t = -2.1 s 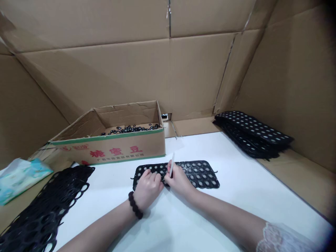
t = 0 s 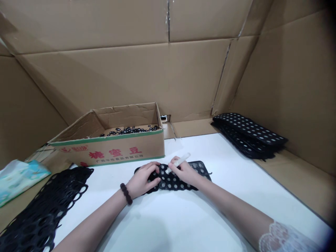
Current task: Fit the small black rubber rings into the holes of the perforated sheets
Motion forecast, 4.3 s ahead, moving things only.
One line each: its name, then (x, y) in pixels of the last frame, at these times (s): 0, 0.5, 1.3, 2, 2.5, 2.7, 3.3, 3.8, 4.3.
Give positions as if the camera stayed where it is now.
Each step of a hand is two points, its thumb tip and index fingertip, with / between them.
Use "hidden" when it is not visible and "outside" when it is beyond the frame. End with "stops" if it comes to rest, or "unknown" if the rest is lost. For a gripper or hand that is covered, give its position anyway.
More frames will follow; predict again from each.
black perforated rubber sheet: (171, 178) (170, 179) (169, 179) (166, 182) stops
slim white hand tool: (179, 162) (181, 160) (183, 166) (181, 173) (179, 177) (176, 175) (183, 169) (182, 174) (175, 177)
left hand: (159, 179)/(160, 175) (158, 180)/(160, 176) (155, 177)/(158, 177) (161, 171)/(164, 169) (160, 172)/(160, 173) (159, 171)/(160, 173) (163, 174)/(161, 174) (163, 178)/(162, 176) (161, 177)/(163, 177)
right hand: (170, 164)/(172, 170) (172, 159)/(176, 167) (171, 163)/(173, 169) (169, 169)/(171, 172) (167, 171)/(169, 175) (165, 171)/(166, 173) (169, 169)/(174, 177) (169, 174)/(172, 181) (165, 173)/(167, 177)

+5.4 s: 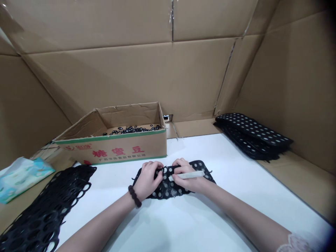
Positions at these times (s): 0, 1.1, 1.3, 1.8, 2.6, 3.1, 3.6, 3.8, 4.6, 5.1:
slim white hand tool: (187, 176) (185, 182) (186, 180) (186, 181) (186, 179) (182, 183) (183, 176) (184, 176) (180, 170) (177, 169)
left hand: (161, 171)/(164, 169) (166, 187)/(162, 186) (166, 186)/(162, 186) (164, 184)/(162, 186) (165, 184)/(162, 183) (163, 182)/(161, 185) (166, 184)/(164, 177) (168, 191)/(170, 177) (164, 187)/(161, 189) (163, 185)/(161, 187)
right hand: (174, 175)/(179, 182) (172, 182)/(180, 188) (173, 180)/(179, 187) (172, 181)/(178, 189) (172, 180)/(178, 187) (170, 180)/(174, 185) (172, 176)/(177, 182) (173, 175)/(174, 170) (173, 174)/(175, 173) (174, 173)/(173, 171)

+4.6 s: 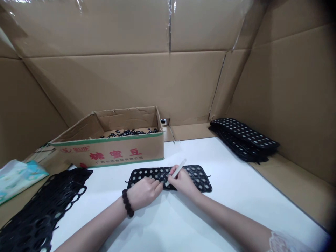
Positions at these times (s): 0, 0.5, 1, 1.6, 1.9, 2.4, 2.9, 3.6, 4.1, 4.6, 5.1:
slim white hand tool: (176, 172) (174, 171) (172, 166) (171, 168) (173, 170) (172, 168) (175, 168) (179, 167) (181, 166) (179, 171) (177, 170)
left hand: (160, 189)/(158, 191) (160, 187)/(158, 189) (160, 186)/(158, 189) (159, 184)/(161, 188) (158, 186)/(158, 189) (159, 186)/(159, 190) (158, 185)/(161, 186) (160, 190)/(169, 181) (161, 188)/(163, 187) (166, 187)/(164, 188) (166, 186)/(164, 190)
right hand: (170, 176)/(172, 175) (170, 175)/(170, 172) (169, 174)/(168, 172) (168, 177)/(167, 174) (170, 174)/(170, 172) (169, 177)/(169, 175) (169, 176)/(169, 174) (175, 169)/(176, 170) (176, 172)/(176, 164) (177, 167)/(178, 162) (174, 170)/(175, 166)

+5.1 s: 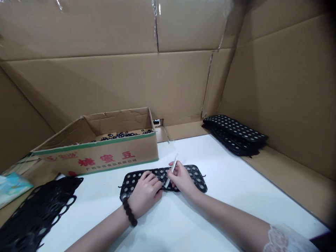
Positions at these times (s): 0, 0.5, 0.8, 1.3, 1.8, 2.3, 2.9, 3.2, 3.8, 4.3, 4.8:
left hand: (160, 187)/(159, 191) (161, 187)/(160, 192) (161, 186)/(161, 191) (158, 186)/(164, 187) (158, 187)/(163, 184) (158, 187)/(160, 186) (157, 188)/(161, 187) (158, 185)/(160, 186) (156, 185)/(159, 185) (158, 187)/(159, 187) (159, 187)/(159, 188)
right hand: (168, 171)/(170, 166) (167, 174)/(167, 171) (167, 176)/(165, 172) (170, 170)/(172, 169) (168, 171)/(168, 169) (168, 168)/(169, 167) (169, 167)/(171, 166) (169, 168)/(170, 166) (169, 168)/(171, 166) (170, 168)/(171, 166) (168, 170)/(167, 168)

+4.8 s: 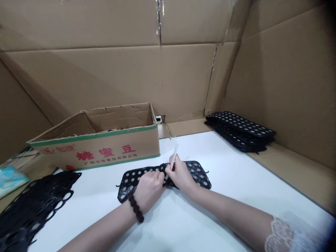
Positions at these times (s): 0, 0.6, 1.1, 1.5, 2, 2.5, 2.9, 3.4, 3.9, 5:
black perforated rubber sheet: (165, 176) (165, 175) (164, 177) (163, 180) (162, 181) (161, 181) (160, 182) (160, 182) (161, 185) (160, 187)
slim white hand tool: (173, 160) (172, 160) (171, 163) (172, 163) (178, 168) (179, 169) (179, 169) (178, 170) (178, 167) (180, 168)
left hand: (161, 183)/(161, 183) (160, 183)/(164, 177) (161, 186)/(160, 186) (160, 177)/(160, 177) (157, 179)/(162, 165) (159, 177)/(157, 177) (158, 176)/(158, 177) (158, 176)/(157, 178) (159, 175)/(158, 177) (158, 170)/(156, 175)
right hand: (170, 165)/(170, 162) (170, 167)/(168, 165) (169, 166)/(168, 164) (168, 165)/(170, 167) (167, 171)/(169, 177) (166, 170)/(171, 177) (165, 171)/(170, 178) (165, 170)/(171, 178) (166, 167)/(170, 177) (167, 164)/(172, 175)

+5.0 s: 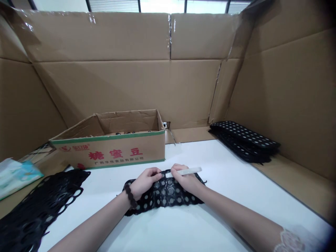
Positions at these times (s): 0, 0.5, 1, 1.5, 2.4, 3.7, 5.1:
slim white hand tool: (185, 172) (179, 177) (184, 168) (179, 174) (189, 170) (189, 174) (186, 175)
left hand: (164, 173)/(162, 178) (164, 173)/(163, 178) (164, 173)/(162, 179) (163, 173)/(161, 179) (159, 174)/(155, 176) (165, 178)/(164, 180) (165, 186)/(164, 184)

